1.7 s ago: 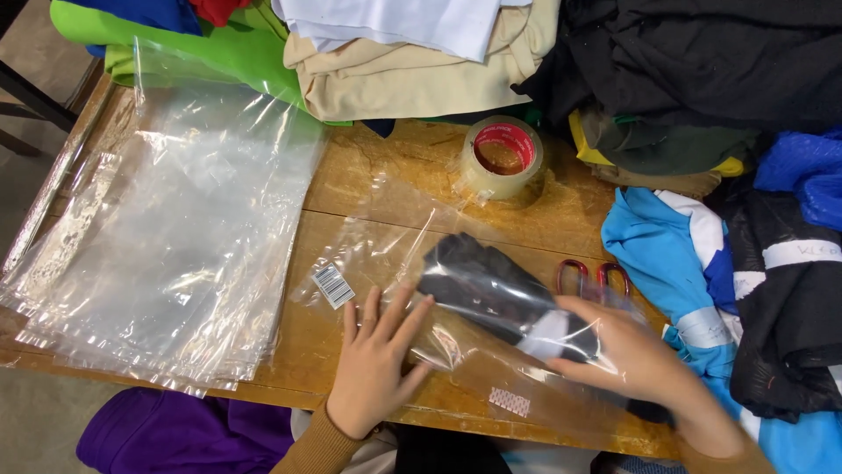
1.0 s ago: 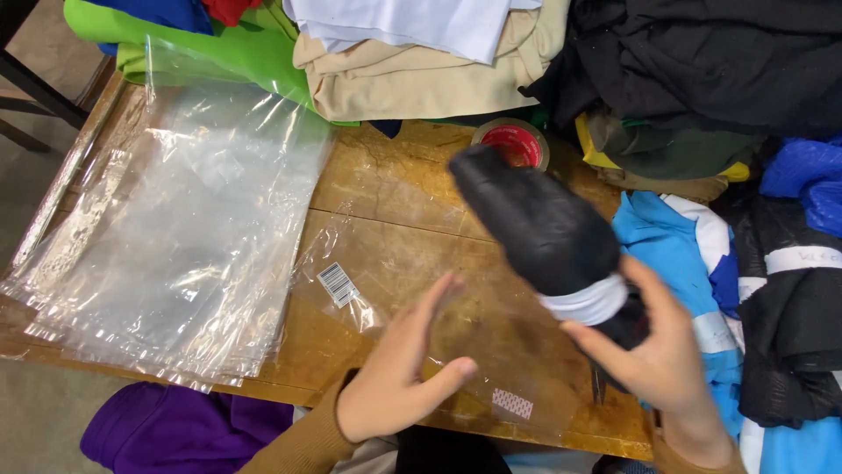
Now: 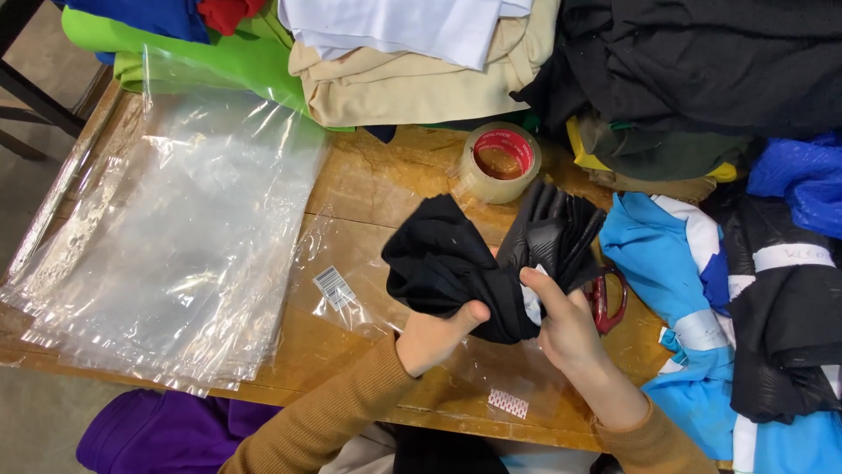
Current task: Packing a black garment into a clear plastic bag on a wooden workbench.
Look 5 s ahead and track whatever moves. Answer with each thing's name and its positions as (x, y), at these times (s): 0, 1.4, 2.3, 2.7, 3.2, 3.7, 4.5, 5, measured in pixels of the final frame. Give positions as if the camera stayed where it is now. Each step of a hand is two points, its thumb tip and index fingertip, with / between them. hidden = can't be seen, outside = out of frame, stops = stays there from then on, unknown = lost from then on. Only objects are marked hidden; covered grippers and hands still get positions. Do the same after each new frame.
black garment with white band: (489, 270) (493, 273) (488, 305) (507, 270) (512, 280) (532, 278) (656, 292) (641, 341)
clear plastic bag: (421, 296) (421, 296) (421, 296) (421, 296) (421, 296) (421, 296) (421, 296) (443, 284)
left hand: (514, 305)/(498, 255) (494, 330)/(428, 213) (434, 286)/(459, 209) (522, 363)/(550, 261) (478, 264)/(502, 239) (524, 253)/(539, 244) (590, 352)/(539, 284) (562, 318)/(546, 293)
right hand: (512, 265)/(512, 242) (477, 348)/(478, 296) (498, 302)/(507, 258) (527, 282)/(521, 242) (537, 308)/(564, 214) (538, 309)/(543, 247) (638, 324)/(653, 273) (667, 355)/(651, 335)

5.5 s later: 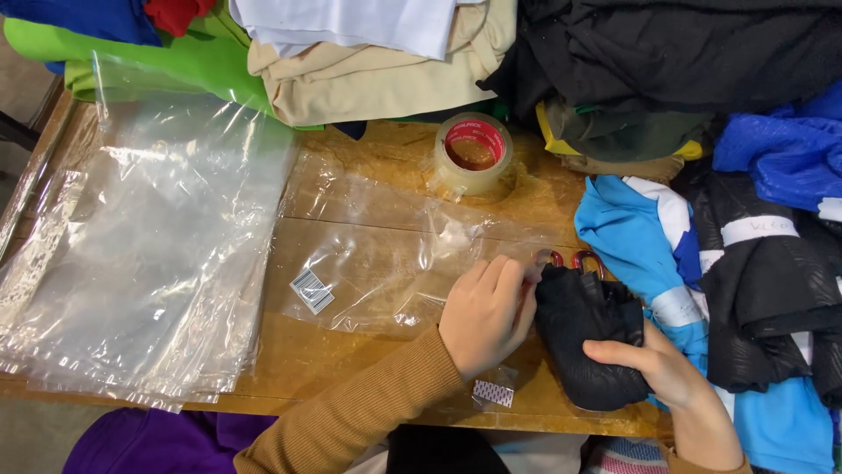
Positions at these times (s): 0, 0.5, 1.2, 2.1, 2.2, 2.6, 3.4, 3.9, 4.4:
black garment with white band: (589, 336) (547, 318) (452, 256) (440, 270) (441, 280) (469, 274) (446, 268) (432, 275) (427, 275)
clear plastic bag: (414, 263) (421, 268) (452, 260) (467, 285) (468, 289) (490, 287) (463, 277) (463, 289) (458, 290)
left hand: (527, 282)/(519, 289) (544, 314)/(564, 316) (608, 390)/(622, 407) (378, 225)/(330, 187) (375, 234)/(346, 216) (374, 255)/(365, 255) (491, 369)/(454, 297) (467, 369)/(460, 292) (448, 331)/(450, 286)
right hand: (586, 343)/(575, 307) (549, 322)/(525, 298) (466, 257)/(447, 260) (437, 277)/(445, 273) (443, 287)/(446, 276) (464, 290)/(500, 255) (485, 301)/(525, 263) (455, 346)/(453, 255) (493, 318)/(456, 256)

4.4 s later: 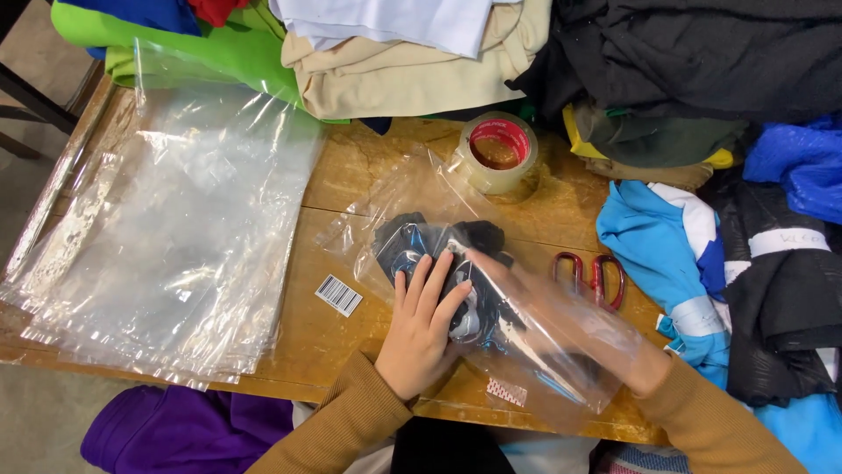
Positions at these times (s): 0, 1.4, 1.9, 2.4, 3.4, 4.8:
black garment with white band: (443, 274) (434, 278) (447, 279) (449, 283) (468, 314) (388, 233)
left hand: (461, 330)/(467, 285) (434, 328)/(392, 265) (419, 324)/(407, 264) (407, 324)/(391, 261) (403, 317)/(390, 265) (483, 364)/(518, 351)
right hand: (507, 319)/(473, 256) (457, 376)/(438, 287) (461, 394)/(431, 282) (448, 385)/(433, 291) (497, 350)/(438, 288) (408, 244)/(374, 231)

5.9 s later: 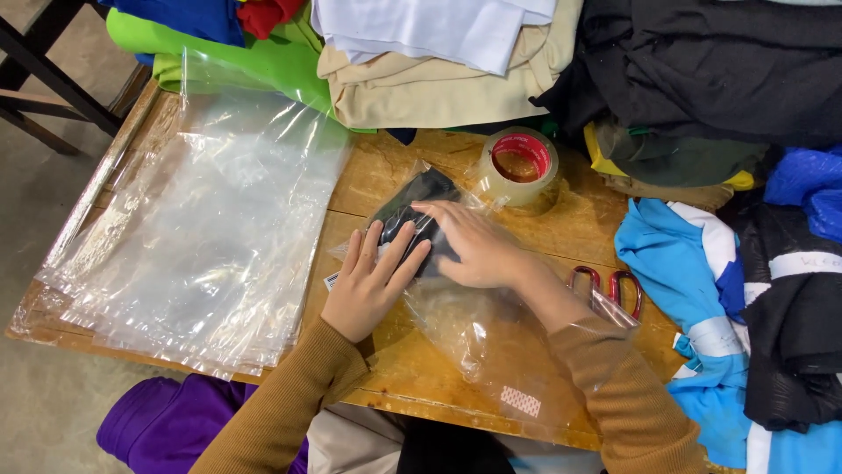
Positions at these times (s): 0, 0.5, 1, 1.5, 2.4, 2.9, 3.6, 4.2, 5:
black garment with white band: (414, 221) (411, 219) (422, 226) (437, 247) (432, 248) (439, 249) (427, 252) (429, 256) (436, 272)
clear plastic bag: (480, 296) (469, 284) (475, 271) (501, 296) (507, 293) (506, 289) (490, 281) (499, 283) (499, 317)
left hand: (414, 275)/(429, 244) (413, 266)/(428, 245) (412, 264)/(431, 254) (448, 331)/(458, 324) (446, 322)/(471, 310) (441, 318)/(476, 303) (444, 318)/(473, 294) (449, 327)/(471, 300) (444, 347)/(470, 338)
right hand: (443, 263)/(416, 208) (438, 245)/(415, 212) (502, 316)/(482, 295) (477, 319)/(467, 292) (491, 315)/(468, 273) (674, 339)/(641, 312) (491, 302)/(475, 262) (497, 268)/(481, 231) (472, 279)/(406, 235)

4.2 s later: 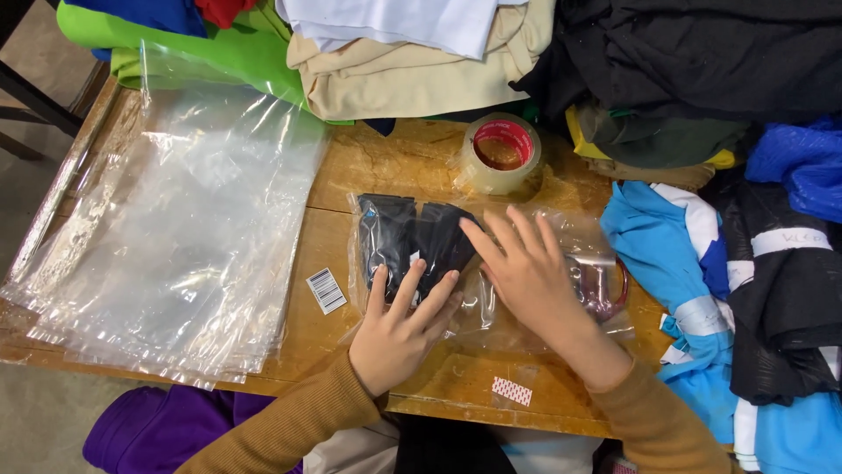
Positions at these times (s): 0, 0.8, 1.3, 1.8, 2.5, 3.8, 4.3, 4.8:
black garment with white band: (414, 250) (422, 266) (428, 255) (430, 255) (423, 267) (425, 309) (422, 327) (420, 333)
clear plastic bag: (487, 274) (489, 309) (497, 289) (495, 287) (488, 289) (469, 284) (471, 288) (474, 296)
left hand: (438, 321)/(460, 292) (434, 342)/(460, 331) (455, 334)/(469, 316) (449, 337)/(471, 319) (406, 253)/(372, 233) (392, 399)/(413, 275) (451, 250)/(441, 244) (470, 286)/(427, 264)
right hand: (485, 259)/(466, 222) (460, 271)/(390, 230) (468, 308)/(496, 244) (477, 299)/(480, 288) (478, 299)/(472, 275) (471, 303)/(442, 271) (484, 301)/(465, 286) (490, 310)/(471, 297)

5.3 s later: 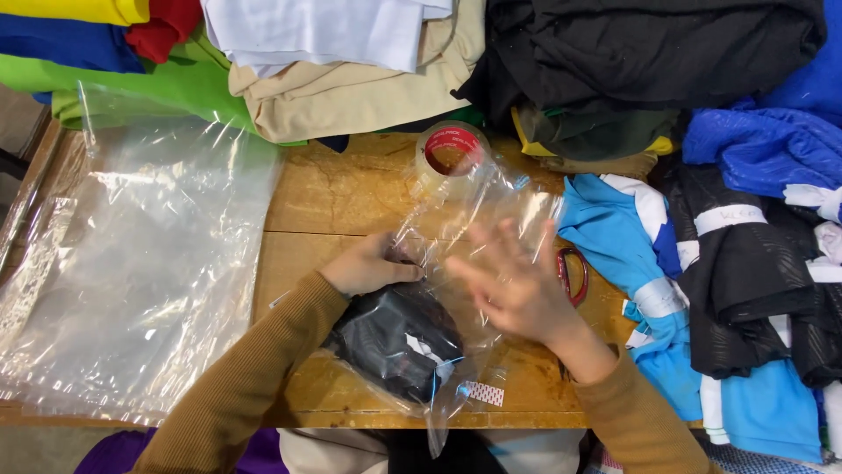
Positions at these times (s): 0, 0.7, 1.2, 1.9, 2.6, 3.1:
black garment with white band: (395, 340) (426, 294) (438, 303) (440, 310) (437, 323) (435, 331)
clear plastic bag: (445, 290) (447, 227) (437, 232) (453, 229) (443, 243) (446, 253)
left hand: (426, 277)/(407, 259) (413, 226)/(406, 236) (421, 236)/(420, 249) (412, 260)/(410, 252) (417, 270)/(420, 267) (420, 281)/(424, 281)
right hand: (474, 281)/(443, 261) (473, 245)/(467, 249) (479, 247)/(474, 260) (476, 268)/(473, 255) (473, 269)/(465, 258) (543, 300)/(574, 267)

